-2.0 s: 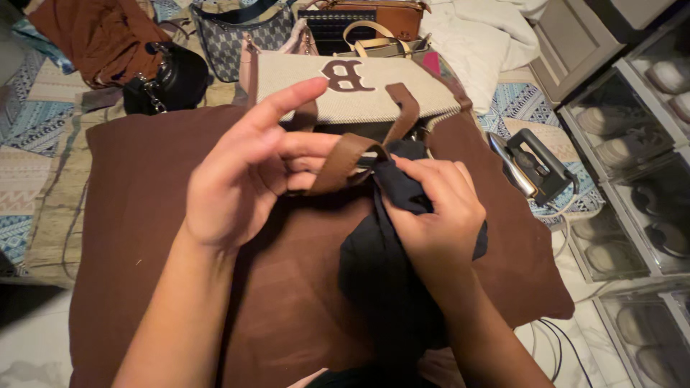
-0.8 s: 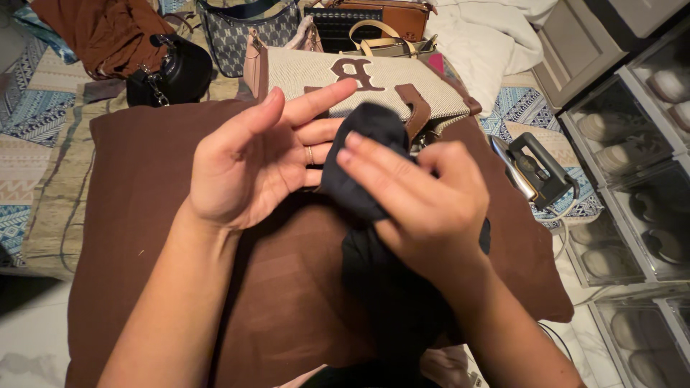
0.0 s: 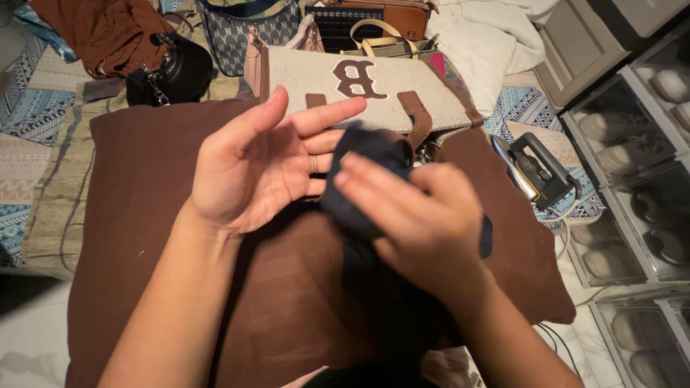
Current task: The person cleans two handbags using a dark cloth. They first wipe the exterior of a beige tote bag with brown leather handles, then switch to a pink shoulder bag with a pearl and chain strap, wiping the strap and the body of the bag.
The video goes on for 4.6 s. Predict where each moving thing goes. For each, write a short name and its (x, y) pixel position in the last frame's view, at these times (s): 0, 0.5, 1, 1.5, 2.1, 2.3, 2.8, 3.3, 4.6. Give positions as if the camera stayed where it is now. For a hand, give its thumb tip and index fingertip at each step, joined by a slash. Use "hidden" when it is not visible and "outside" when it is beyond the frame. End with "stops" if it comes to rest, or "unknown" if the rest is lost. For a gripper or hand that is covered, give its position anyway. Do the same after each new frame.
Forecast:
beige tote bag with brown handles: (361, 95) (361, 100) (363, 101) (361, 96) (366, 119) (364, 116) (366, 105) (374, 112) (372, 114)
dark cloth: (388, 253) (391, 252) (395, 256) (404, 261) (410, 260) (408, 260) (436, 232) (408, 240) (399, 240)
left hand: (278, 87)/(369, 104) (293, 110)/(371, 117) (280, 114)/(361, 118) (318, 176)/(348, 113) (245, 181)/(262, 98) (274, 185)/(263, 95) (294, 111)/(260, 76) (283, 57)/(292, 49) (270, 55)/(286, 35)
right hand: (378, 211)/(342, 176) (391, 183)/(375, 146) (399, 181)/(397, 149) (422, 203)/(423, 174) (448, 183)/(448, 183) (448, 184)/(447, 172) (533, 137)/(559, 113) (430, 137)/(453, 77) (396, 126)/(387, 58)

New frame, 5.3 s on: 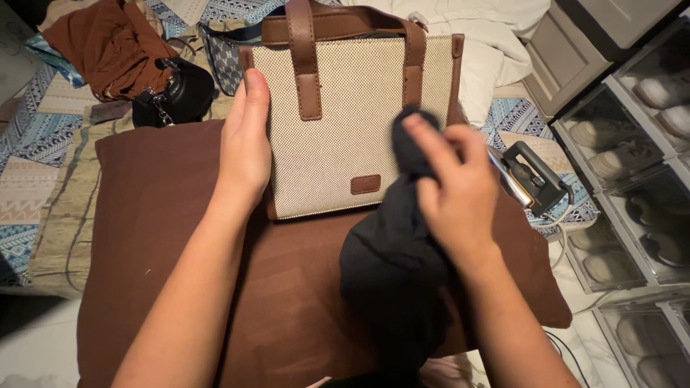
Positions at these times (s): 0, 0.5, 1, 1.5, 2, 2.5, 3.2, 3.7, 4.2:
beige tote bag with brown handles: (354, 124) (351, 127) (352, 128) (362, 125) (402, 134) (383, 136) (345, 121) (358, 126) (351, 132)
dark cloth: (397, 253) (391, 254) (400, 235) (381, 250) (406, 275) (418, 289) (428, 254) (401, 274) (399, 275)
left hand: (250, 75)/(276, 59) (253, 78)/(251, 58) (254, 79)/(268, 68) (232, 86)/(264, 79) (278, 100)/(321, 81) (277, 103)/(300, 92) (243, 90)/(275, 73) (257, 103)/(290, 87) (255, 102)/(290, 89)
right hand: (431, 174)/(414, 121) (379, 167)/(362, 102) (441, 144)/(451, 80) (280, 182)/(348, 71) (455, 126)/(471, 68) (510, 104)/(483, 80) (488, 114)/(512, 80) (309, 153)/(300, 88) (395, 168)/(384, 118)

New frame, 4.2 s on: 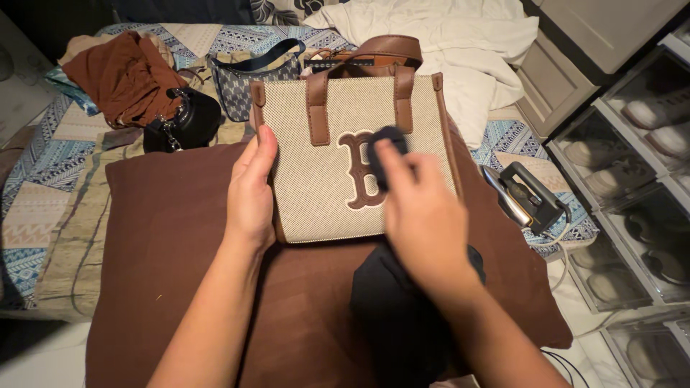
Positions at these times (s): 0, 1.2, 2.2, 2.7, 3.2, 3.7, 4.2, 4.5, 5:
beige tote bag with brown handles: hidden hidden hidden (407, 167) (324, 52) (430, 30) (451, 55) (447, 65) (440, 79)
dark cloth: (401, 296) (403, 283) (407, 301) (420, 276) (425, 283) (417, 277) (445, 221) (439, 230) (434, 236)
left hand: (264, 131)/(296, 118) (277, 139)/(303, 118) (286, 137)/(315, 131) (312, 165)/(312, 136) (239, 24)/outside (367, 51)/(346, 44) (400, 87)/(386, 69) (401, 106)/(390, 84) (405, 105)/(394, 88)
right hand: (396, 191)/(385, 145) (428, 172)/(425, 124) (387, 216)/(362, 180) (458, 156)/(470, 133) (429, 188)/(423, 163) (375, 221)/(359, 201) (442, 156)/(437, 135) (425, 173)/(420, 154) (419, 179)/(412, 161)

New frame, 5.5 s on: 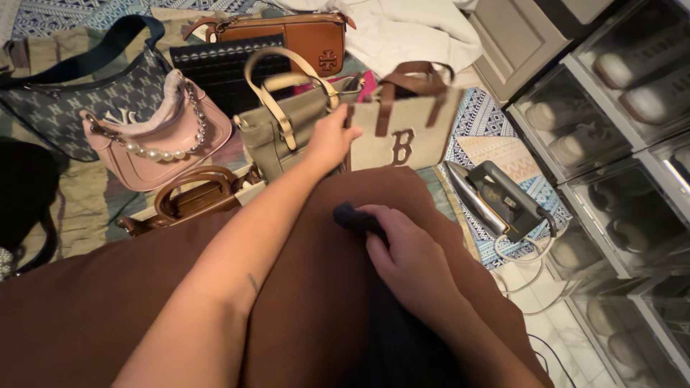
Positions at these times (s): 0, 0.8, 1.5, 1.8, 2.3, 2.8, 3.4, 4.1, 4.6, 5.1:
beige tote bag with brown handles: (401, 129) (386, 161) stops
dark cloth: (399, 323) (380, 349) (354, 377) (357, 384) (359, 385) (375, 383) outside outside outside outside
pink shoulder bag with pearl strap: (160, 140) (160, 140) (194, 138) (196, 151) (104, 173) outside hidden outside outside outside
left hand: (359, 127)/(348, 110) (229, 94)/(214, 74) (164, 145)/(140, 115) (159, 128)/(147, 117) (63, 112)/(24, 77) (200, 238)/(190, 199) (203, 309)/(165, 224) (127, 165)/(195, 159) (219, 346)/(255, 308) (244, 371)/(221, 357)
right hand: (374, 238)/(363, 212) (361, 254)/(347, 216) (338, 294)/(315, 252) (340, 293)/(318, 253) (362, 263)/(353, 216) (410, 260)/(415, 221) (423, 258)/(383, 213) (408, 281)/(418, 222) (428, 267)/(407, 248) (486, 295)/(454, 256)

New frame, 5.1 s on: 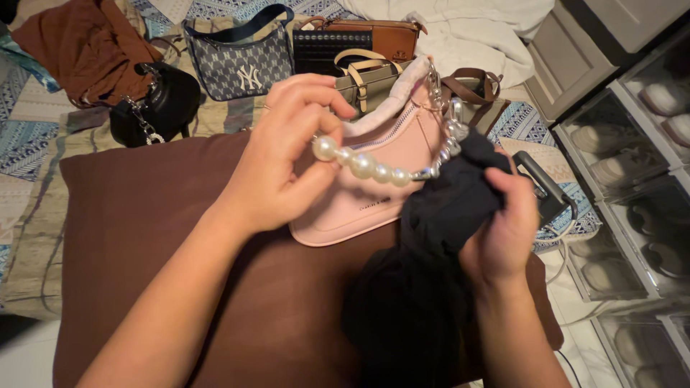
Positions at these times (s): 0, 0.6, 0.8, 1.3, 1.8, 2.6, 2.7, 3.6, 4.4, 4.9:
dark cloth: (420, 269) (391, 294) (391, 302) (391, 304) (391, 299) (400, 289) (399, 289) (408, 280) (394, 288) (392, 297)
pink shoulder bag with pearl strap: (367, 183) (355, 191) (355, 193) (356, 195) (355, 192) (356, 198) stops
left hand: (333, 164)/(323, 149) (336, 172)/(336, 144) (331, 160)/(338, 143) (301, 138)/(320, 147) (294, 127)/(315, 136) (335, 188)/(347, 145) (358, 191)/(353, 150) (351, 180)/(359, 161) (360, 117)/(395, 105) (364, 140)/(384, 121)
right hand: (499, 167)/(477, 140) (364, 166)/(371, 130) (343, 179)/(356, 138) (338, 187)/(356, 136) (350, 178)/(360, 137) (396, 169)/(393, 142) (394, 171)/(392, 143) (422, 145)/(426, 120) (388, 170)/(395, 142) (372, 197)/(388, 151)

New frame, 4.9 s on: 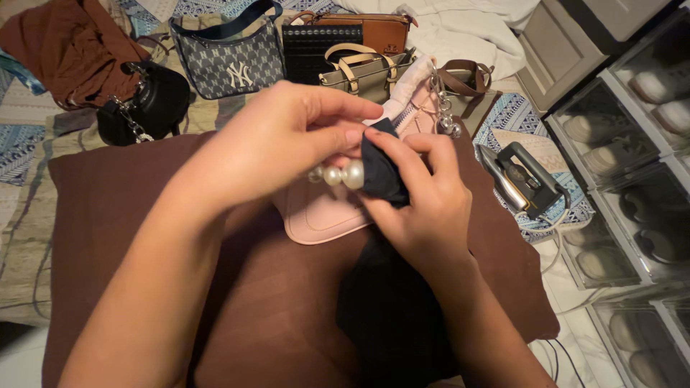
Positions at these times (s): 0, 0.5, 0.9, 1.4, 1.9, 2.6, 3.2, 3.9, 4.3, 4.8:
dark cloth: (388, 286) (390, 292) (410, 268) (408, 280) (395, 271) (391, 301) (437, 293) (402, 303) (401, 302) (402, 297)
pink shoulder bag with pearl strap: (347, 189) (360, 166) (358, 172) (355, 180) (353, 183) (359, 182) (376, 190) (366, 182) (363, 177) (359, 181)
left hand: (356, 130)/(376, 112) (309, 126)/(332, 132) (275, 122)/(294, 136) (282, 123)/(308, 125) (272, 140)/(309, 97) (302, 141)/(324, 110) (327, 145)/(359, 124) (317, 148)/(333, 125) (304, 143)/(324, 110) (306, 147)/(315, 112)
right hand: (367, 188)/(380, 141) (348, 204)/(357, 166) (421, 143)/(424, 159) (414, 178)/(442, 200) (393, 170)/(404, 144) (354, 212)/(362, 183) (418, 168)/(434, 145) (351, 195)/(336, 141) (353, 190)/(333, 159) (349, 186)/(343, 163)

